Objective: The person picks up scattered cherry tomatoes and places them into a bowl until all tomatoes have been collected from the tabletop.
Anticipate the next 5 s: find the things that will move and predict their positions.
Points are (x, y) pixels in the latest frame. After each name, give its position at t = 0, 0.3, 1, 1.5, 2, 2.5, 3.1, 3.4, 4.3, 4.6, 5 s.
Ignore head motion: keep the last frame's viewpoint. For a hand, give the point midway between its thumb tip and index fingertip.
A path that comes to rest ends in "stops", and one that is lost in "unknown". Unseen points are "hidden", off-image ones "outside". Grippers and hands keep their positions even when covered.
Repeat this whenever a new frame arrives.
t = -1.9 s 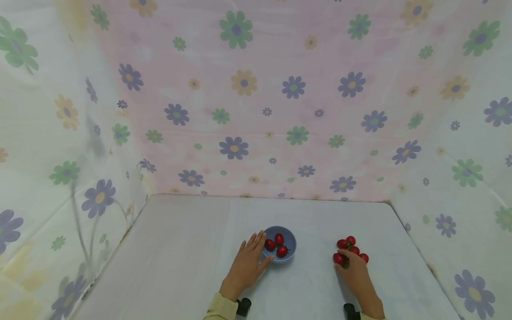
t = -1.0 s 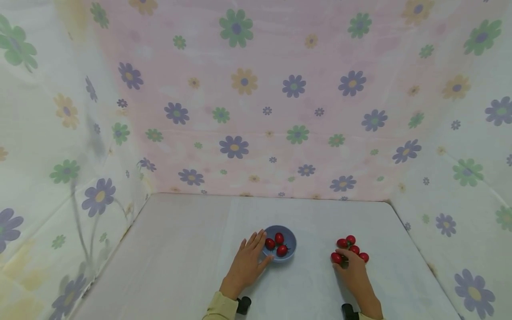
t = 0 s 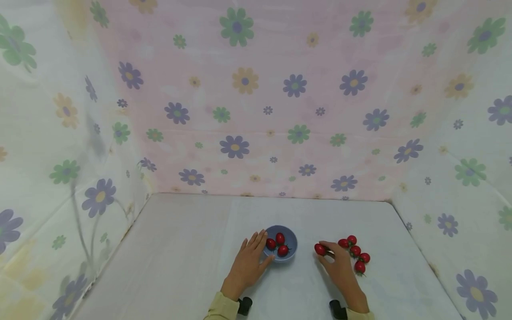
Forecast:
red cherry tomato: (320, 249) (314, 245) (302, 238) (297, 236) (294, 237) (293, 236) (287, 242) stops
right hand: (312, 248) (307, 245) (294, 238) (289, 236) (287, 237) (285, 237) (284, 236) (285, 236) (301, 246) (313, 252) (332, 257)

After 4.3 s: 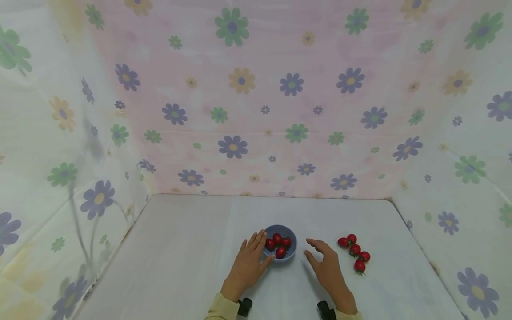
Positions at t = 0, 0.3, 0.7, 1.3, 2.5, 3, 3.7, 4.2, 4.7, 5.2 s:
red cherry tomato: (359, 266) (359, 266) (360, 266) (360, 266) (359, 263) (358, 262) (345, 259) (335, 256) (324, 251) (313, 248)
right hand: (301, 246) (312, 252) (331, 256) (351, 260) (352, 264) (350, 262) (337, 259) (327, 255) (316, 251) (305, 248)

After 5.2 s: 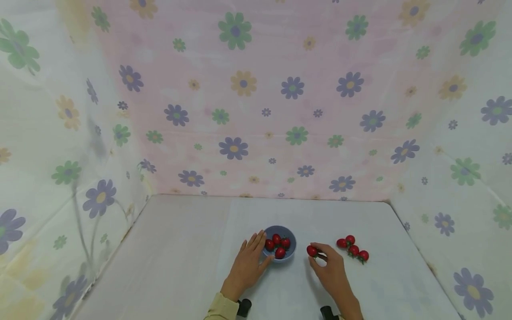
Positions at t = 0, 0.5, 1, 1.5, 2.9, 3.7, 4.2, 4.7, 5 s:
red cherry tomato: (312, 251) (299, 245) (285, 244) (279, 244) (272, 250) stops
right hand: (304, 250) (291, 245) (278, 244) (272, 243) (268, 242) (286, 246) (306, 246) (324, 245) (331, 244)

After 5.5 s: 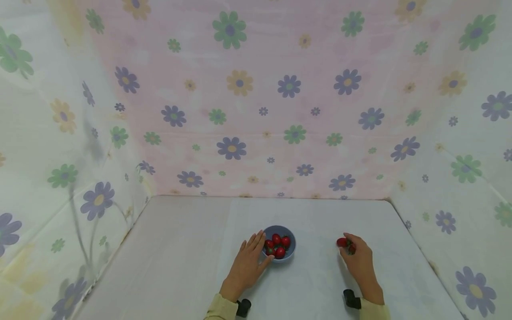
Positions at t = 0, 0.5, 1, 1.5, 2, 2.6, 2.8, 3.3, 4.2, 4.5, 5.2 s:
red cherry tomato: (342, 242) (337, 241) (330, 242) (328, 241) (326, 242) (325, 243) (324, 244) (319, 246) (308, 242) (302, 240) (292, 240)
red cherry tomato: (351, 238) (351, 236) (347, 235) (342, 232) stops
right hand: (338, 241) (332, 242) (325, 243) (323, 243) (322, 244) (320, 244) (319, 244) (313, 246) (302, 244) (296, 241) (286, 241)

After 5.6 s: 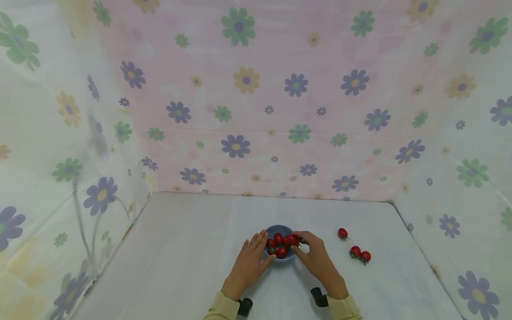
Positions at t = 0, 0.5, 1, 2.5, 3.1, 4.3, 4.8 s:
red cherry tomato: (294, 240) (293, 241) (289, 250) stops
right hand: (287, 241) (286, 241) (287, 242) (316, 239) (328, 235) stops

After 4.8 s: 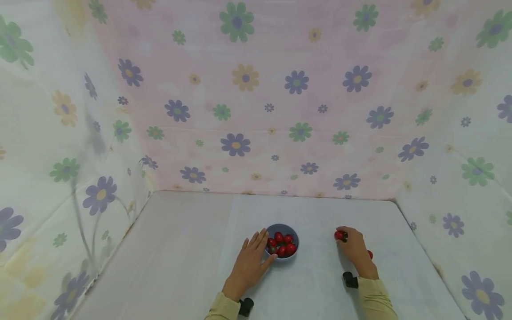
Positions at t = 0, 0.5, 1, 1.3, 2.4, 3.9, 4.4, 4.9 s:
red cherry tomato: (339, 235) (338, 235) (336, 236) (334, 238) (318, 240) (288, 240) (281, 239) (279, 240)
right hand: (333, 235) (332, 236) (329, 237) (327, 238) (309, 240) (279, 239) (274, 239) (273, 240)

